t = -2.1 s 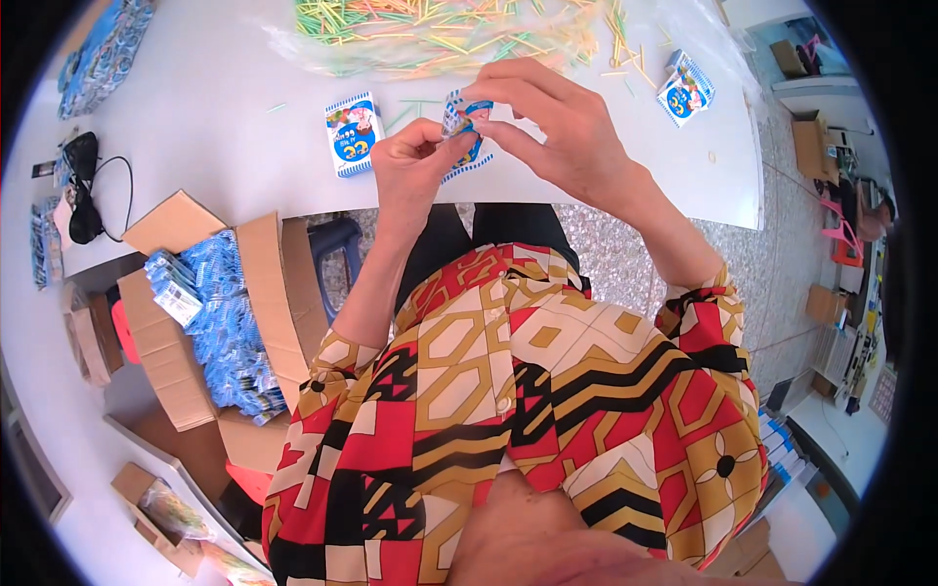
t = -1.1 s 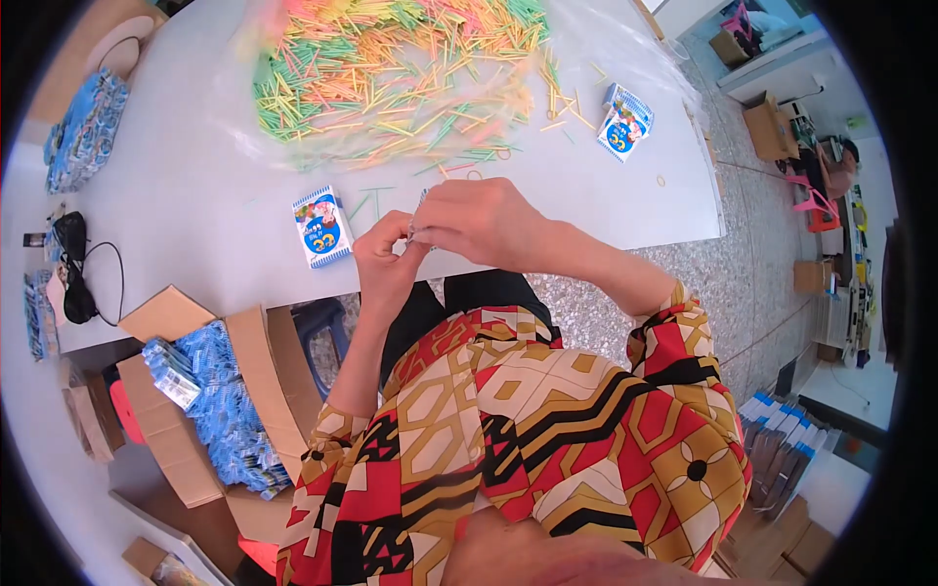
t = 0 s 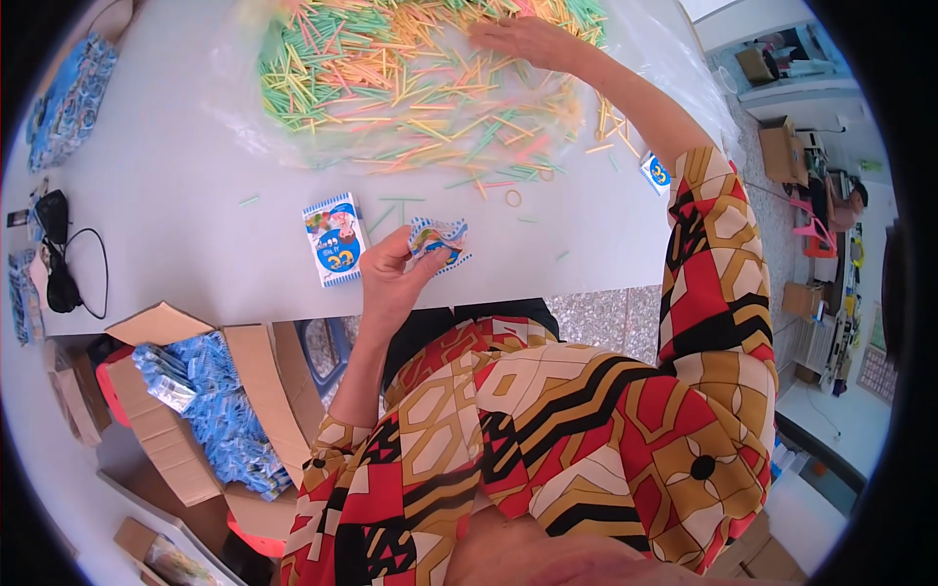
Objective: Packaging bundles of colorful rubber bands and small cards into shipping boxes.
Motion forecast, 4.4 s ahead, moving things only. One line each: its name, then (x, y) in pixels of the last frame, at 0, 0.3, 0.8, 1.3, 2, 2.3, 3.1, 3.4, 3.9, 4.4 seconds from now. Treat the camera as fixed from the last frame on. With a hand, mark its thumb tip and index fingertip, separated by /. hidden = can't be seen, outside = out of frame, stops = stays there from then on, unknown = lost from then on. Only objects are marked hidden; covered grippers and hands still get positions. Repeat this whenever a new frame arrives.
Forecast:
blue and white printed pouch: (438, 240) (445, 245) (444, 247) (442, 250) (440, 222) (446, 214) (443, 204) stops
bunch of multicolored candy straws: hidden hidden hidden (522, 25) (525, 79) (521, 126) (488, 127) (500, 131) (499, 192) (480, 154)
left hand: (441, 255)/(441, 234) (448, 257)/(447, 243) (449, 261)/(449, 246) (447, 263)/(448, 246) (444, 238)/(444, 222) (446, 232)/(442, 228) (438, 223)/(433, 228) (441, 221)/(431, 227) (443, 218)/(426, 224) (442, 218)/(422, 225)
right hand: (511, 39)/(474, 34) (499, 47)/(479, 37) (505, 55)/(495, 49) (517, 36)/(524, 36) (510, 86)/(517, 87) (486, 129)/(485, 117) (475, 137)/(473, 126) (470, 144)/(468, 127) (466, 179)/(459, 168) (471, 165)/(461, 154)

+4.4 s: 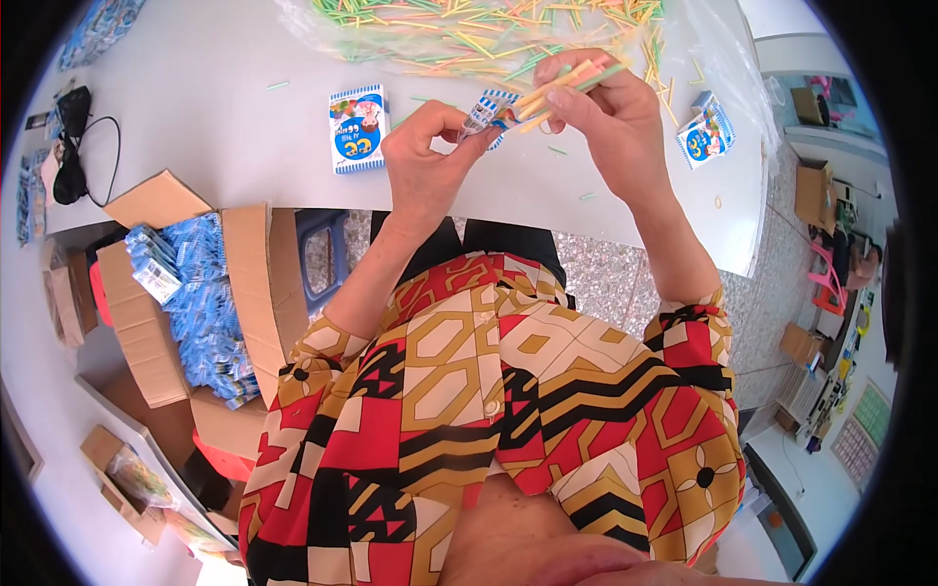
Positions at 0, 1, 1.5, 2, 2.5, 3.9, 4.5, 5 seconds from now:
blue and white printed pouch: (491, 114) (513, 132) (520, 139) (508, 142) (497, 130) (464, 124) (466, 122) (479, 116)
bunch of multicolored candy straws: (564, 88) (566, 88) (567, 94) (551, 112) hidden hidden hidden hidden
few yellow candy straws: hidden hidden hidden hidden hidden hidden outside (581, 7)
left hand: (490, 135)/(467, 136) (492, 147)/(482, 141) (507, 163)/(494, 153) (508, 158)/(505, 147) (496, 143)/(496, 131) (464, 138)/(462, 121) (460, 137)/(458, 120) (467, 135)/(463, 126)
right hand: (550, 96)/(542, 80) (557, 91)/(540, 81) (550, 104)/(544, 92) (535, 120)/(522, 106) (528, 107)/(499, 68) (609, 15)/(601, 0) (592, 4)/outside outside/(590, 3)

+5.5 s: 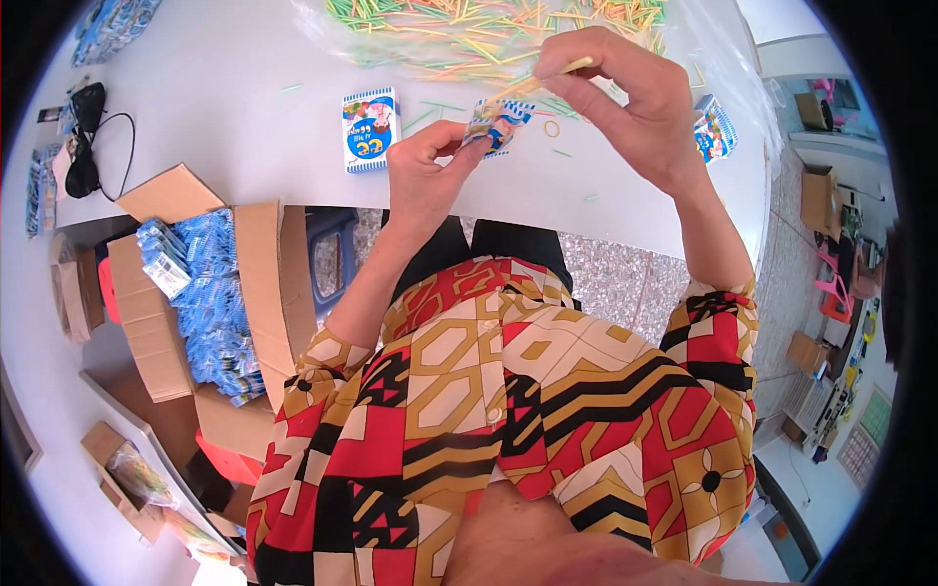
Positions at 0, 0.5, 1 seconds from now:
few yellow candy straws: (539, 79) (513, 92) (508, 86)
right hand: (559, 91)/(546, 65) (513, 102)/(504, 95) (507, 105)/(498, 94)

